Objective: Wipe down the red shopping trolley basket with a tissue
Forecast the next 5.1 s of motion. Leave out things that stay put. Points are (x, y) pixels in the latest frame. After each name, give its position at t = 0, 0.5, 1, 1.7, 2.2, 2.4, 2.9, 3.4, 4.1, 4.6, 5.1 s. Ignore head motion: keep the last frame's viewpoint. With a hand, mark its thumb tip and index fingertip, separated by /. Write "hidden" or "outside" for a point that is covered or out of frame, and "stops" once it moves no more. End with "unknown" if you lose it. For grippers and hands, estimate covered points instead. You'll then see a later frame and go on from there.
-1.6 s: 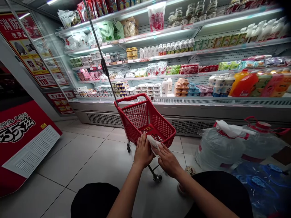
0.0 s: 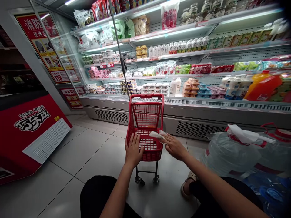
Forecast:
red shopping trolley: (145, 128) (148, 129) (155, 128) (159, 129) (154, 131) (155, 131) (155, 131) stops
white tissue: (157, 136) (147, 151) (151, 141) (158, 136) (177, 120) (182, 118) (158, 134) (171, 126) (180, 119) (171, 125) (160, 134)
left hand: (141, 146)/(140, 134) (130, 145)/(136, 134) (153, 149)/(149, 140) (157, 149)/(152, 137) (146, 149)/(148, 138) (147, 150)/(149, 139) (150, 153)/(150, 139) (153, 153)/(153, 139) (152, 152)/(153, 138) (152, 152)/(153, 138) (154, 151)/(154, 138)
right hand: (166, 144)/(157, 138) (160, 163)/(148, 155) (160, 153)/(151, 146) (164, 148)/(156, 139) (184, 130)/(177, 121) (184, 128)/(179, 118) (166, 145)/(157, 136) (175, 138)/(168, 127) (183, 130)/(178, 121) (178, 136)/(171, 126) (162, 147)/(155, 137)

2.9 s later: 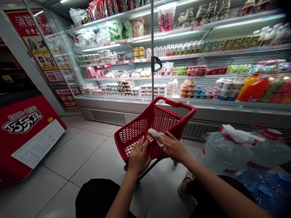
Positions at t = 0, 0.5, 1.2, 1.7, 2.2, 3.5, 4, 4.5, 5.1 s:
white tissue: (156, 135) (169, 127) (177, 120) (169, 126) (158, 135) (191, 111) (158, 137) (164, 130) (166, 126)
left hand: (148, 155)/(148, 140) (151, 154)/(151, 140) (150, 153)/(151, 139) (150, 153)/(151, 139) (152, 152)/(152, 139) (151, 153)/(153, 139) (152, 152)/(152, 137) (153, 152)/(154, 135) (142, 149)/(144, 137)
right hand: (164, 145)/(155, 136) (172, 138)/(166, 128) (181, 131)/(175, 122) (175, 136)/(168, 127) (160, 148)/(153, 137) (190, 121)/(187, 112) (161, 151)/(154, 140) (164, 142)/(159, 131) (166, 137)/(161, 129)

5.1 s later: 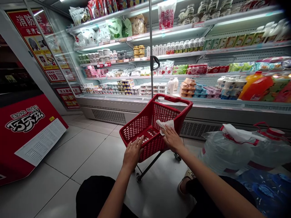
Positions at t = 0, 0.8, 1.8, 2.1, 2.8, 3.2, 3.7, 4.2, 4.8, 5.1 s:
red shopping trolley: (155, 128) (154, 126) (151, 125) (151, 123) (154, 122) (156, 123) (158, 123) (156, 122) (154, 122) (152, 123)
white tissue: (165, 125) (164, 125) (155, 142) (151, 141) (158, 139) (170, 138) (167, 140) (177, 132) (167, 138) (175, 138)
left hand: (140, 148)/(143, 137) (145, 150)/(141, 134) (145, 149)/(144, 138) (145, 150)/(145, 138) (150, 147)/(153, 137) (148, 146)/(151, 134) (149, 149)/(158, 138) (148, 143)/(154, 134) (156, 150)/(161, 137) (148, 141)/(154, 129)
right hand: (164, 136)/(160, 128) (166, 133)/(161, 126) (156, 158)/(150, 146) (152, 155)/(146, 144) (160, 154)/(155, 141) (172, 153)/(168, 140) (171, 154)/(164, 141) (178, 143)/(174, 132) (167, 153)/(163, 141) (178, 150)/(173, 138)

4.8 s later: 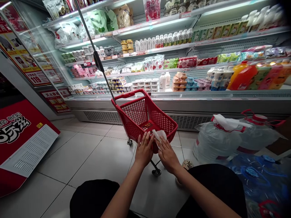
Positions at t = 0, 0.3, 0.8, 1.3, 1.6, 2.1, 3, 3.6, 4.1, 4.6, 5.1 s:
red shopping trolley: (145, 120) (144, 121) (145, 124) (145, 124) (145, 124) (146, 124) (148, 126) (148, 126) (147, 129) (145, 129) (144, 130)
white tissue: (159, 135) (167, 134) (176, 132) (175, 131) (178, 130) (181, 132) (192, 125) (171, 137) (167, 132) (180, 129) (167, 131)
left hand: (150, 148)/(154, 135) (141, 140)/(146, 128) (148, 143)/(153, 129) (150, 144)/(155, 130) (152, 145)/(156, 130) (148, 143)/(154, 129) (150, 147)/(153, 131) (149, 146)/(153, 131) (158, 146)/(160, 131) (139, 140)/(142, 127) (138, 142)/(141, 128)
right hand: (160, 150)/(155, 138) (171, 146)/(166, 134) (178, 138)/(176, 130) (181, 144)/(175, 133) (180, 138)/(178, 129) (184, 142)/(182, 131) (192, 138)/(192, 125) (170, 151)/(165, 139) (160, 144)/(160, 132) (173, 136)/(172, 127) (164, 139)/(161, 129)

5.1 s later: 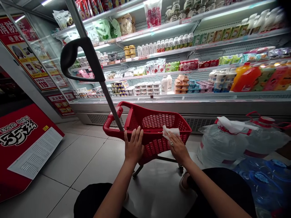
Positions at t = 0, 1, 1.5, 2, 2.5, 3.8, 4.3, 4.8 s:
red shopping trolley: (148, 132) (146, 132) (147, 133) (144, 132) (145, 131) (137, 127) stops
white tissue: (170, 133) (139, 135) (152, 133) (169, 132) (143, 133) (170, 138) (169, 132) (159, 145)
left hand: (141, 144)/(144, 130) (134, 140)/(135, 126) (137, 142)/(138, 129) (132, 141)/(137, 128) (135, 142)/(139, 130) (141, 143)/(142, 131) (150, 141)/(143, 136) (147, 141)/(140, 134)
right hand: (167, 142)/(164, 132) (140, 141)/(134, 131) (149, 141)/(145, 130) (167, 140)/(164, 130) (144, 141)/(140, 130) (173, 150)/(167, 139) (173, 141)/(165, 135) (162, 159)/(153, 148)

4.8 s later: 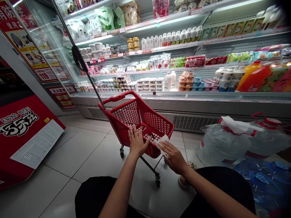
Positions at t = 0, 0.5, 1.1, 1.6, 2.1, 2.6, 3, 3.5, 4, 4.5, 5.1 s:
red shopping trolley: (139, 124) (140, 124) (140, 126) (143, 126) (146, 125) (145, 126) (145, 125) (146, 124) (149, 124) (148, 125) (147, 126)
white tissue: (162, 142) (172, 131) (168, 137) (163, 143) (159, 141) (160, 129) (149, 143) (156, 128) (149, 137) (150, 137) (161, 124)
left hand: (149, 137)/(142, 130) (141, 137)/(137, 128) (140, 141)/(136, 129) (133, 139)/(133, 128) (149, 143)/(144, 131) (146, 148)/(143, 135) (145, 149)/(138, 135) (145, 148)/(137, 134) (146, 153)/(136, 135) (148, 148)/(144, 135) (143, 148)/(143, 136)
right hand: (164, 156)/(156, 145) (177, 141)/(170, 132) (179, 147)/(167, 139) (174, 160)/(160, 149) (172, 154)/(157, 146) (167, 139)/(159, 130) (158, 156)/(144, 149) (156, 136)/(151, 129) (157, 147)/(148, 138) (153, 149)/(144, 140) (162, 134)/(156, 126)

